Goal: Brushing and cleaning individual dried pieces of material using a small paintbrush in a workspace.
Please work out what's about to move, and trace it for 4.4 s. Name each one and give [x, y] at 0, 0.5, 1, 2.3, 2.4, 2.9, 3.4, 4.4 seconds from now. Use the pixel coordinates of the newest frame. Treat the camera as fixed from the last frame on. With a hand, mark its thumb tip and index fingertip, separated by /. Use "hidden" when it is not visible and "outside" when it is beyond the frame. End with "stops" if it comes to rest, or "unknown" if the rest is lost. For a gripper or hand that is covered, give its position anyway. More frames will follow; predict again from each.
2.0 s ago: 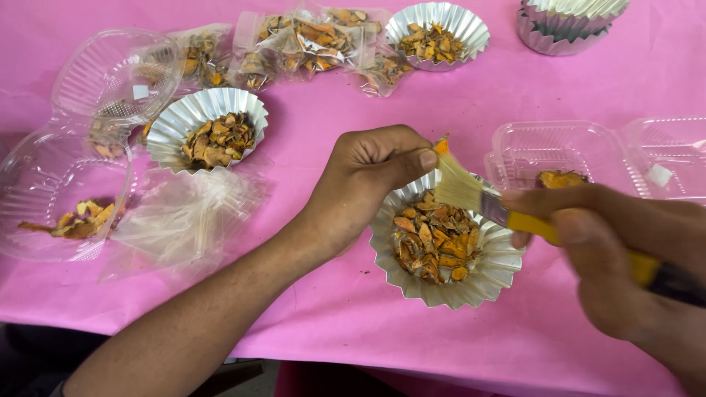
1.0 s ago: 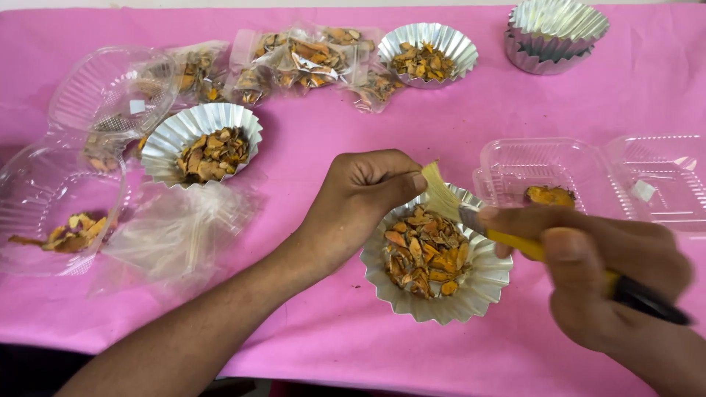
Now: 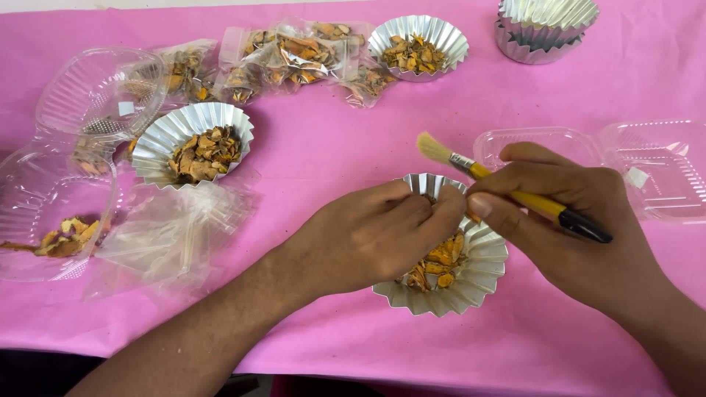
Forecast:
yellow-handled paintbrush: [512, 190] [511, 184] [507, 199] [531, 225] [549, 244] [544, 248] [562, 166] [581, 134]
small orange dried slice: [470, 213] [456, 194] [444, 207] [410, 185] [409, 178] [407, 175] [416, 185] hidden
left hand: [439, 201]/[454, 195] [440, 197]/[443, 209] [435, 209]/[428, 225] [398, 184]/[383, 191] [400, 185]/[384, 192] [396, 182]/[376, 190] [402, 198]/[384, 196] [422, 281]/[428, 268]
right hand: [475, 194]/[468, 210] [467, 192]/[470, 196] [449, 200]/[449, 208] [510, 215]/[495, 186] [512, 219]/[494, 202] [511, 225]/[490, 210] [538, 164]/[503, 151] [543, 159]/[545, 161]

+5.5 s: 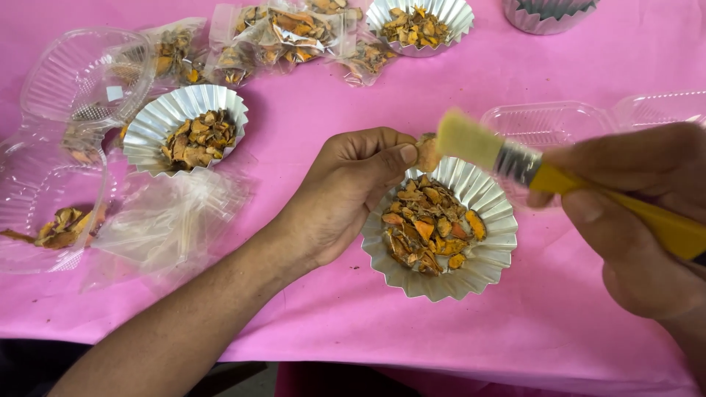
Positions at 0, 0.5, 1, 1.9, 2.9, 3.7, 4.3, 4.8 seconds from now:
yellow-handled paintbrush: [579, 190] [565, 226] [567, 231] [527, 173] [563, 214] [578, 243] [553, 238] [526, 224]
round orange dried slice: [428, 152] [432, 158] [428, 160] [471, 182] [427, 162] [421, 155] [421, 151] [431, 146]
left hand: [413, 151]/[423, 165] [416, 162]/[430, 171] [409, 160]/[415, 174] [467, 208]/[451, 209] [421, 167]/[418, 184] [401, 164]/[397, 178] [402, 154]/[394, 175] [409, 153]/[403, 176]
right hand: [566, 205]/[542, 173] [550, 224]/[525, 194] [546, 221]/[520, 201] [488, 188]/[485, 194] [571, 198]/[525, 177] [550, 209]/[620, 258] [527, 206]/[504, 196] [530, 213]/[481, 192]

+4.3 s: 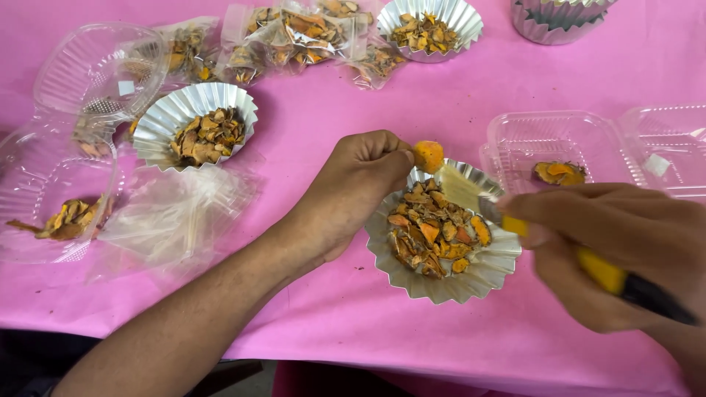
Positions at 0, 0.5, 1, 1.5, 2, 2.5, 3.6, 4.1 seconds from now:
yellow-handled paintbrush: [557, 245] [531, 229] [542, 230] [531, 169] [619, 122] [535, 177] [522, 174] [524, 174]
round orange dried slice: [428, 156] [439, 150] [427, 155] [480, 197] [595, 169] stops
left hand: [409, 157]/[401, 178] [416, 156]/[410, 179] [418, 167]/[410, 183] [459, 206]/[456, 216] [442, 272]/[438, 266] [449, 221]/[454, 224] [446, 185]/[473, 198] [446, 196]/[478, 207]
right hand: [532, 212]/[509, 201] [535, 218]/[488, 196] [553, 223]/[498, 195] [502, 186]/[496, 191] [573, 134]/[571, 138] [490, 229]/[490, 181] [455, 238]/[476, 178] [462, 241]/[480, 180]

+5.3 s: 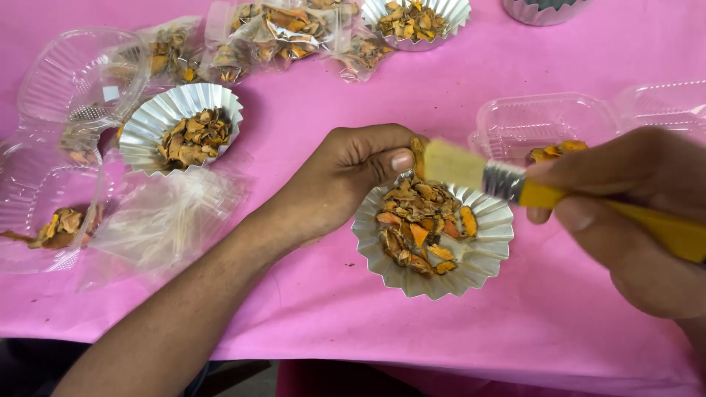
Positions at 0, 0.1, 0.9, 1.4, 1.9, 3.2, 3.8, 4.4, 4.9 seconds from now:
yellow-handled paintbrush: [574, 204] [562, 205] [575, 197] [567, 228] [577, 247] [578, 154] [496, 154] [557, 155] [526, 161]
oblong orange-brown dried slice: [419, 158] [423, 164] [428, 164] [418, 157] [420, 162] [420, 171] [442, 187] [415, 180] [414, 183]
left hand: [414, 154]/[436, 167] [416, 153]/[439, 163] [420, 162]/[437, 174] [414, 158]/[428, 169] [416, 159]/[433, 172] [419, 159]/[416, 183] [420, 173]/[442, 197] [410, 162]/[429, 186] [416, 217]/[425, 219]
right hand: [559, 200]/[531, 169] [552, 204]/[527, 172] [562, 205]/[538, 174] [562, 226]/[521, 197] [557, 230]/[523, 209] [567, 172]/[524, 163] [431, 224]/[452, 161] [507, 197]/[505, 126] [508, 158]/[478, 147]

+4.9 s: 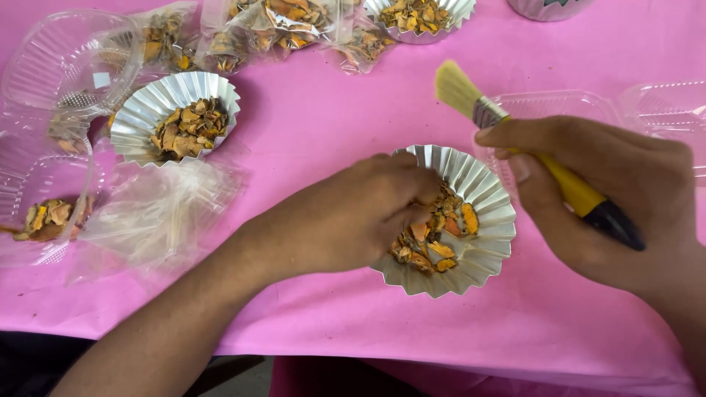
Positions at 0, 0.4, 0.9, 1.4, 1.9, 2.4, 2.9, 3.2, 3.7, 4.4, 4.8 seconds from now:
yellow-handled paintbrush: [537, 157] [523, 172] [550, 144] [527, 147] [513, 150] [586, 178] [582, 213] [581, 211] [529, 126] [494, 178] [502, 176]
oblong orange-brown dried slice: [420, 178] [419, 180] [418, 182] [464, 181] [455, 173] [427, 138] [420, 133] [424, 132] [474, 180] hidden hidden
left hand: [420, 212]/[428, 214] [395, 228]/[403, 229] [421, 191]/[412, 193] [449, 184]/[446, 184] [444, 182]/[461, 192] [422, 143]/[437, 159] [419, 135]/[428, 156] [422, 134]/[428, 158] [463, 198]/[475, 200] [426, 199]/[425, 211] [427, 184]/[429, 198]
right hand: [518, 153]/[488, 142] [509, 169]/[476, 159] [522, 146]/[490, 147] [484, 163]/[472, 167] [475, 159]/[463, 151] [593, 186]/[559, 148] [555, 201]/[527, 179] [571, 185]/[521, 199] [500, 148]/[480, 164] [474, 240]/[474, 219] [480, 206]/[484, 209]

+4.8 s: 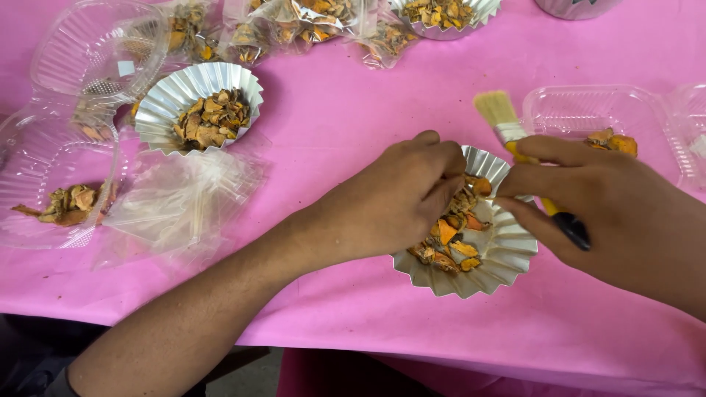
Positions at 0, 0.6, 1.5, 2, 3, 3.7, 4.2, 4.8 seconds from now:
yellow-handled paintbrush: [532, 171] [530, 143] [588, 178] [570, 214] [587, 188] [530, 135] [542, 134] [601, 156]
narrow orange dried slice: hidden [477, 143] [455, 138] [454, 137] [451, 138] [463, 162] [472, 158] [459, 139]
left hand: [455, 178]/[455, 192] [462, 143]/[498, 140] [449, 128]/[459, 152] [451, 129]/[462, 149] [448, 130]/[458, 150] [470, 147]/[461, 165] [459, 151]/[492, 162] [451, 131]/[471, 156]
right hand: [508, 201]/[511, 205] [481, 167]/[491, 166] [627, 167]/[581, 149] [587, 188]/[544, 180] [620, 187]/[564, 174] [464, 198]/[479, 132] [473, 182]/[493, 136] [624, 187]/[600, 148]

